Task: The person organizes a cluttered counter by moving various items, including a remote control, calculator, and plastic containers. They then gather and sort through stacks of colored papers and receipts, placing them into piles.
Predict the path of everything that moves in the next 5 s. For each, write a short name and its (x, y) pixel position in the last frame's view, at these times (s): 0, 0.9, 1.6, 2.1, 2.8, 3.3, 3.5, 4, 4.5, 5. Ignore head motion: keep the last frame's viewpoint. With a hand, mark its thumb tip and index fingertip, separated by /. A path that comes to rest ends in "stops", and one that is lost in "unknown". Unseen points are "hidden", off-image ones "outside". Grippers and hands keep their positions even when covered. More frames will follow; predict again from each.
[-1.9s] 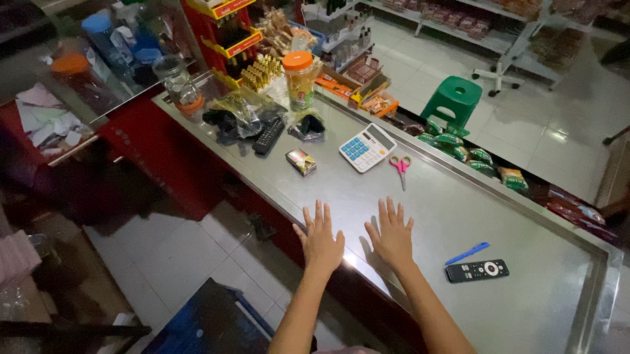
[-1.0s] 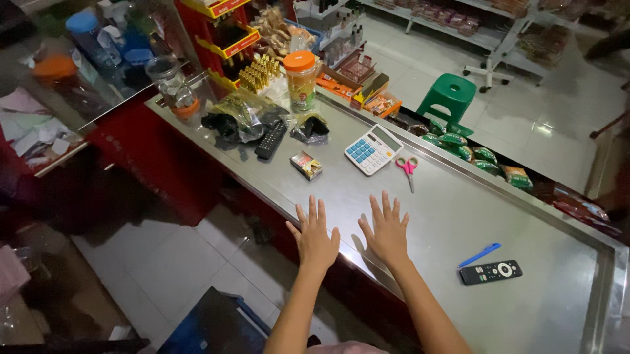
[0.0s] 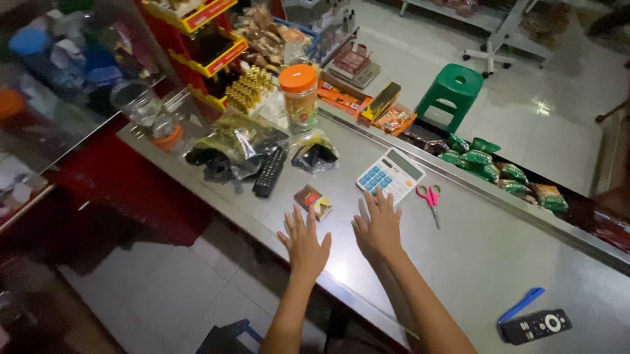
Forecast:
white calculator with blue keys: (391, 177) (450, 177) (522, 233) (530, 225) (494, 225) (494, 225) (494, 225) (494, 225) (494, 225) hidden
small red and gold cigarette pack: (313, 202) (381, 183) (452, 232) (479, 234) (475, 241) (475, 241) (475, 241) (475, 241) (475, 241) hidden
pink-handled scissors: (431, 200) (480, 188) (587, 233) (587, 233) hidden hidden hidden hidden hidden hidden
blue pen: (521, 305) (521, 305) (494, 292) (531, 292) hidden hidden hidden (457, 236) hidden hidden
black remote with white ring: (534, 326) (534, 326) (505, 310) (563, 318) hidden hidden hidden hidden hidden hidden
long black remote control: (270, 171) (270, 171) hidden hidden (250, 142) (244, 155) (250, 157) (316, 166) (362, 212) (362, 212)
small plastic bag of black items: (314, 153) (314, 153) (314, 153) (314, 153) (286, 129) (344, 165) stops
large yellow-printed plastic bag of black items: (228, 148) (228, 148) (228, 148) (228, 148) (228, 148) (240, 151) (248, 155) (282, 166) (313, 188) (330, 195)
left hand: (329, 236)/(310, 206) (390, 198)/(394, 172) (462, 261)/(480, 256) (485, 263)/(507, 252) (257, 160)/(241, 133) (220, 167)/(212, 129) (224, 167)/(220, 140) (257, 178)/(257, 155) (255, 187)/(280, 166) (155, 156)/(143, 137)
right hand: (356, 219)/(367, 192) (408, 198)/(411, 191) (483, 292)/(511, 282) (539, 297)/(571, 293) (286, 164)/(293, 135) (299, 156)/(315, 143) (249, 162)/(265, 143) (301, 176)/(316, 160) (318, 148)/(328, 134) (188, 150)/(197, 119)

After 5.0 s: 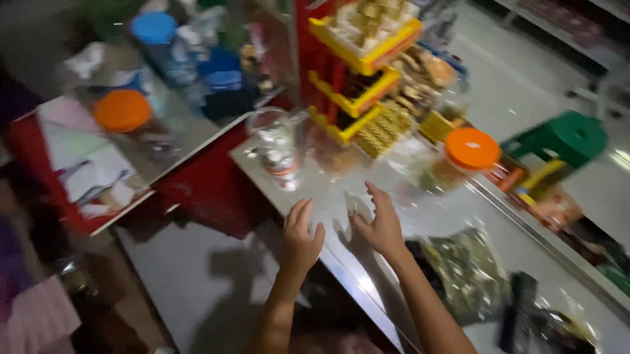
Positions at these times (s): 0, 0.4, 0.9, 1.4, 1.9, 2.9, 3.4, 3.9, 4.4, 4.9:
clear coin jar with orange base: (276, 148) (264, 154) (257, 157) (255, 137) (106, 61) (22, 120) (40, 106) (47, 98) (45, 94) (45, 94)
white packet with blue print: hidden (62, 96) (62, 96) (62, 96) (62, 96) (67, 71) (41, 56) (44, 45) (139, 48) (175, 99)
clear lidless plastic container: hidden (250, 72) (250, 72) (250, 72) (250, 72) (250, 72) (250, 72) (250, 72) (250, 72) (256, 49)
green plastic lid: hidden hidden (66, 113) (66, 113) (66, 113) (66, 113) (66, 113) (66, 113) (84, 113) (104, 130)
left hand: (321, 223)/(311, 199) (233, 213)/(219, 191) (245, 188)/(218, 152) (227, 154)/(195, 119) (56, 90)/outside outside outside (3, 98)/outside (57, 108)/(28, 92) (63, 68)/(52, 51)
right hand: (353, 218)/(367, 183) (239, 182)/(282, 141) (228, 175)/(263, 145) (234, 155)/(258, 124) (47, 99)/(56, 39) (38, 83)/(25, 66) outside outside (55, 35)/(70, 41) (172, 52)/(176, 28)

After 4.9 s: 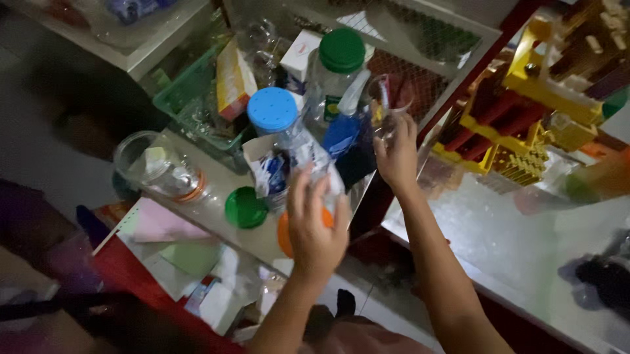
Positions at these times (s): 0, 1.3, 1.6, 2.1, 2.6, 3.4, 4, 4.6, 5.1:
clear lidless plastic container: (390, 103) (486, 212) (514, 234) (552, 228) (511, 201) (446, 175) (386, 120) (403, 113) (403, 113)
black cloth: (356, 165) (356, 165) (356, 165) (356, 165) (356, 165) (356, 165) (373, 180) (472, 201) (616, 235)
pink comb: hidden hidden (577, 259) (610, 242) stops
small blue tape roll: hidden (525, 209) hidden hidden hidden (594, 230) stops
left hand: (341, 197)/(326, 178) (551, 236)/(578, 219) (573, 238)/(604, 225) (616, 242)/outside (553, 202)/(593, 184) (456, 201)/(437, 155) (370, 191)/(363, 188) (459, 206)/(449, 187) (492, 226)/(487, 225)
right hand: (378, 139)/(393, 116) (543, 233)/(525, 222) (568, 254)/(565, 252) outside (603, 239)/(606, 223) (457, 196)/(483, 145) (383, 138)/(413, 103) (480, 190)/(488, 189) outside

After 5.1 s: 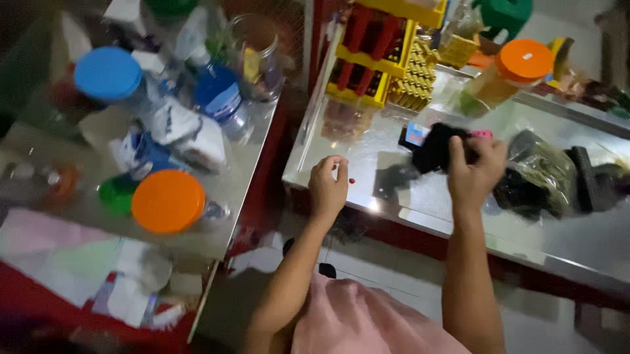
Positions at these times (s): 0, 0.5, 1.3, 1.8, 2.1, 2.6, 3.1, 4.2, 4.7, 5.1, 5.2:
black cloth: (441, 149) (495, 154) stops
stack of pink and pastel papers: (54, 254) (54, 254) (142, 180) (145, 197) (162, 198) (139, 199) (135, 196) (117, 233) (106, 226) (116, 215) (117, 212)
bunch of receipts and blue cards: (99, 297) (99, 297) (99, 297) (99, 297) (99, 297) (99, 297) (99, 297) (189, 236) (183, 227) (190, 226) (197, 224)
left hand: (345, 162)/(343, 162) (281, 200)/(276, 195) (147, 216)/(111, 221) (130, 216)/(130, 221) (142, 219)/(143, 221) (113, 229)/(93, 233) (104, 232)/(87, 232) (76, 252)/(73, 253) (66, 244)/(60, 237) (77, 229)/(80, 225) (76, 227)/(76, 222)
right hand: (454, 138)/(461, 146) (304, 178)/(302, 167) (160, 227)/(148, 193) (169, 211)/(160, 197) (163, 250)/(149, 237) (240, 248)/(194, 203) (205, 204)/(202, 184) (199, 212)/(201, 193) (197, 238)/(182, 181) (212, 240)/(194, 197) (214, 229)/(208, 196)

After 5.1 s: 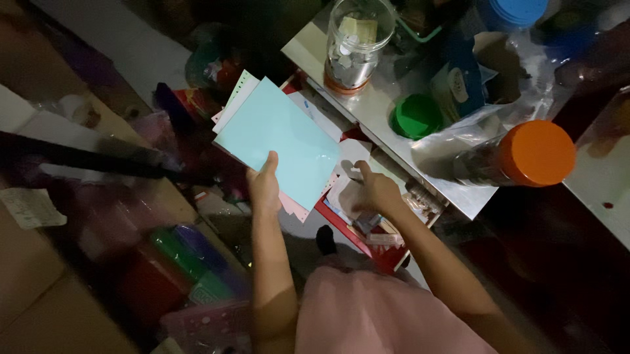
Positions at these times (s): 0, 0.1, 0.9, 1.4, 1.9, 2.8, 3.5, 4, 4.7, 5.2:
stack of pink and pastel papers: (278, 146) (279, 144) (303, 147) (458, 228) outside outside outside outside outside outside
bunch of receipts and blue cards: (349, 192) (353, 192) (387, 148) (525, 253) outside outside outside outside outside outside
left hand: (273, 153)/(270, 149) (274, 151)/(269, 145) (294, 158)/(290, 138) (446, 249)/(444, 216) outside outside outside outside outside outside
right hand: (356, 212)/(356, 166) (359, 202)/(365, 169) (381, 163)/(386, 140) (534, 281)/(553, 237) outside outside outside outside outside outside

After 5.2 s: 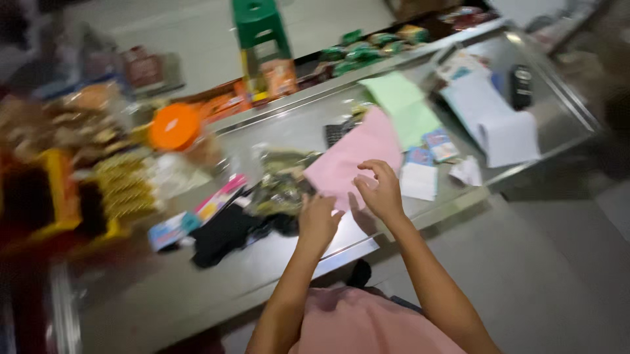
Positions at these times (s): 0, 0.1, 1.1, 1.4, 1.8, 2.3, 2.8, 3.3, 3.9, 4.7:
black cloth: (222, 236) (222, 236) (106, 306) (175, 272) (115, 333) (115, 333) hidden hidden hidden hidden
left hand: (343, 213)/(336, 200) (313, 224)/(308, 209) (145, 308)/(122, 306) (152, 297)/(134, 292) (149, 289)/(129, 280) outside outside outside outside outside
right hand: (357, 180)/(361, 168) (314, 197)/(316, 183) (151, 297)/(126, 268) (211, 256)/(202, 241) (155, 261)/(149, 243) outside outside outside outside outside

